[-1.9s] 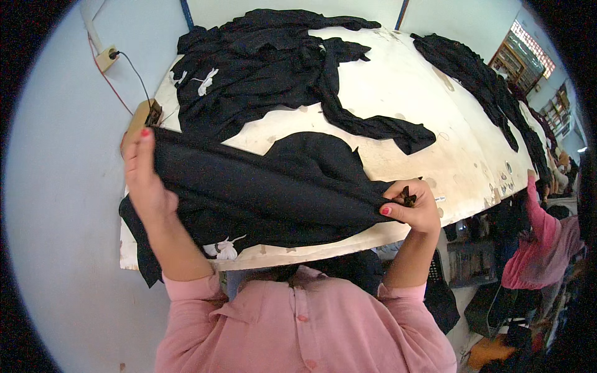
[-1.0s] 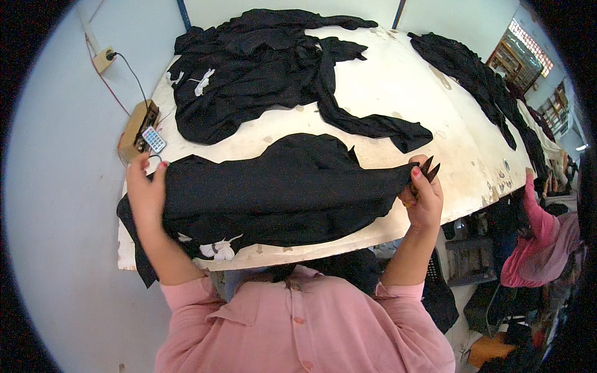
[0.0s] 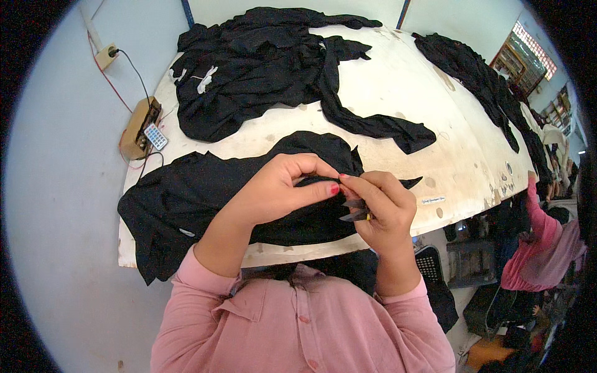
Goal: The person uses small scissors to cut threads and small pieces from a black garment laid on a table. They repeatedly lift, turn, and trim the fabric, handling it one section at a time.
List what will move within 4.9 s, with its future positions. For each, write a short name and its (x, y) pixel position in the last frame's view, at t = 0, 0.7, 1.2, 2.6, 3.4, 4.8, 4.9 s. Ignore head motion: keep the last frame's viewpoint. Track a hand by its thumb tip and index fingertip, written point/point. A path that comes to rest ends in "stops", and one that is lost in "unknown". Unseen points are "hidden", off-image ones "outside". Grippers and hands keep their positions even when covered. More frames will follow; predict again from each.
black garment with white drawstring: (271, 207) (265, 205) (264, 203) (262, 204) (269, 204) (258, 202) (259, 202)
small thread snips: (356, 211) (381, 180) (356, 184) (353, 185) (379, 184) (379, 166) (383, 172)
left hand: (335, 190)/(340, 182) (328, 191)/(332, 186) (325, 170)/(335, 174) (330, 174)/(336, 185) (321, 177)/(318, 186) (312, 192)/(317, 185) (312, 192)/(317, 186)
right hand: (347, 191)/(346, 177) (349, 184)/(351, 161) (357, 196)/(363, 168) (359, 191)/(354, 171) (354, 181)/(360, 163) (346, 174)/(347, 179) (352, 179)/(352, 185)

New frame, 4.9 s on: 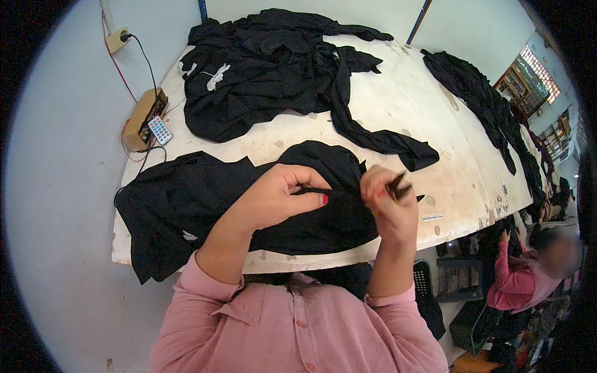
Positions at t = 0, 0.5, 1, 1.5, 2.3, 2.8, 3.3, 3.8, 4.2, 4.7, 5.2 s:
black garment with white drawstring: (271, 207) (269, 204) (267, 206) (262, 205) (262, 207) (261, 207) (259, 207) (258, 207) (259, 207) (264, 207) (269, 206)
small thread snips: (397, 188) (448, 192) (358, 188) (335, 204) (370, 177) (341, 183) (335, 183) (335, 184) (334, 186) (363, 179) (382, 184)
left hand: (325, 201)/(330, 195) (317, 190)/(324, 185) (314, 185)/(319, 183) (315, 181)/(322, 182) (311, 182)/(320, 182) (310, 174)/(320, 179) (313, 176)/(320, 187) (313, 176)/(322, 182) (312, 174)/(321, 181) (325, 180)/(324, 182) (284, 135)/(300, 142)
right hand: (368, 193)/(366, 199) (420, 191)/(419, 184) (338, 185)/(338, 162) (331, 185)/(328, 171) (346, 180)/(353, 151) (342, 193)/(342, 165) (339, 193)/(337, 166) (341, 191)/(336, 167) (343, 191)/(333, 171) (331, 187)/(333, 178) (345, 188)/(348, 180)

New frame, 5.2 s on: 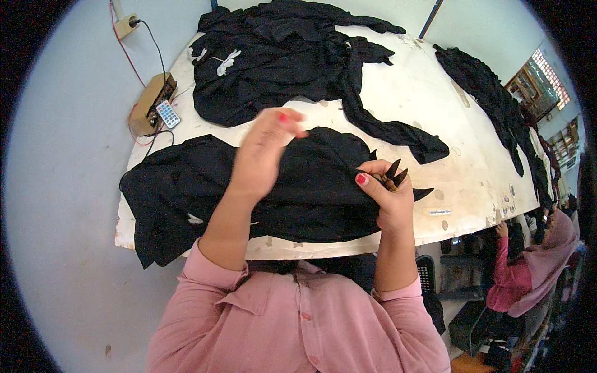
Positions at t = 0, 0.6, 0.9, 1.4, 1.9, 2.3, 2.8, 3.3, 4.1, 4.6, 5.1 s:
black garment with white drawstring: (276, 194) (273, 195) (271, 194) (278, 193) (279, 192) (274, 192) (273, 193) (272, 192) (272, 192) (263, 193) (260, 194)
small thread snips: (393, 176) (367, 177) (386, 159) (372, 292) (409, 304) (341, 175) (336, 174) (386, 169) (337, 170) (350, 160) (342, 165)
left hand: (295, 122)/(310, 130) (321, 181)/(320, 177) (314, 178)/(317, 175) (303, 162)/(308, 160) (308, 164)/(312, 162) (308, 172)/(310, 170) (309, 170)/(312, 171) (295, 158)/(299, 163) (296, 159)/(299, 161) (302, 179)/(301, 171) (305, 172)/(304, 167)
right hand: (355, 178)/(358, 171) (344, 177)/(345, 154) (351, 156)/(348, 149) (386, 333)/(339, 325) (399, 362)/outside (319, 173)/(322, 168) (321, 169)/(321, 162) (358, 177)/(357, 172) (310, 172)/(310, 150) (324, 164)/(325, 152) (336, 158)/(331, 157)

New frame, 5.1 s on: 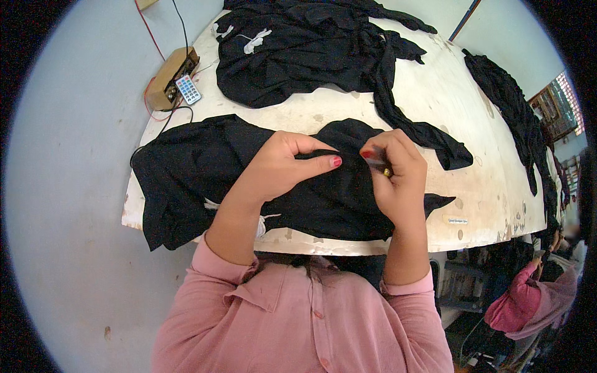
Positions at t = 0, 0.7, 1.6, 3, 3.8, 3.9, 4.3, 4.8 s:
black garment with white drawstring: (287, 185) (287, 186) (287, 186) (289, 187) (290, 188) (293, 188) (302, 182) (293, 181)
small thread snips: (378, 164) (363, 175) (394, 157) (360, 184) (392, 165) (370, 170) (448, 172) (370, 162)
left hand: (338, 167)/(336, 160) (338, 168)/(338, 162) (339, 172)/(343, 163) (334, 171)/(337, 164) (331, 180)/(329, 173) (327, 172)/(322, 165) (203, 119)/(200, 122) (208, 136)/(201, 127)
right hand: (372, 156)/(367, 155) (364, 164)/(358, 153) (370, 160)/(366, 164) (361, 174)/(358, 164) (369, 157)/(371, 139) (347, 173)/(348, 159) (416, 173)/(422, 172) (355, 166)/(358, 156)

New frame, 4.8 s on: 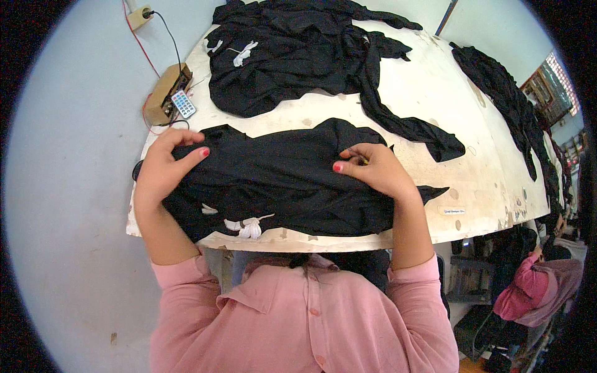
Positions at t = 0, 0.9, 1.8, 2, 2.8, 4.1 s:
black garment with white drawstring: (285, 183) (278, 195) (279, 188) stops
small thread snips: (359, 160) (374, 155) (349, 181) (350, 180) (347, 176) (407, 138)
left hand: (203, 145)/(197, 137) (336, 164)/(335, 159) (330, 186)/(333, 177) (332, 187)/(334, 179) (331, 182)/(331, 180) (274, 138)/(293, 135)
right hand: (344, 164)/(347, 156) (360, 160)/(371, 125) (352, 192)/(348, 166) (356, 189)/(351, 166) (359, 183)/(349, 160) (383, 147)/(402, 118)

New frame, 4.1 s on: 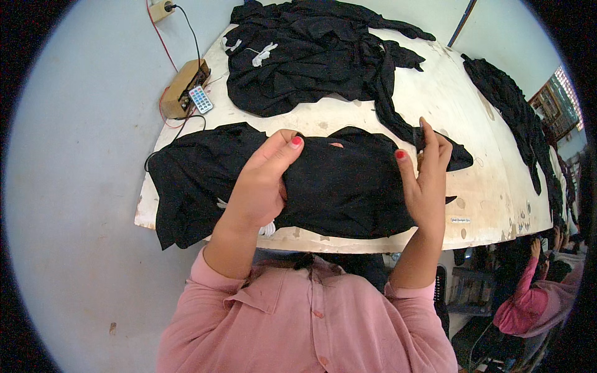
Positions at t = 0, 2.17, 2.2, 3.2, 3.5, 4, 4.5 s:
small thread snips: (419, 145) (364, 165) (369, 166) (399, 174) (401, 175) (393, 178) (382, 180)
left hand: (295, 137)/(313, 135) (314, 140)/(330, 144) (316, 138)/(332, 143) (318, 145)/(316, 147) (319, 135)/(319, 131) (324, 139)/(333, 135) (343, 166)/(343, 142)
right hand: (396, 153)/(415, 126) (361, 170)/(369, 145) (361, 170)/(372, 142) (361, 168)/(366, 158) (374, 157)/(376, 152) (367, 163)/(380, 145) (364, 167)/(365, 167)

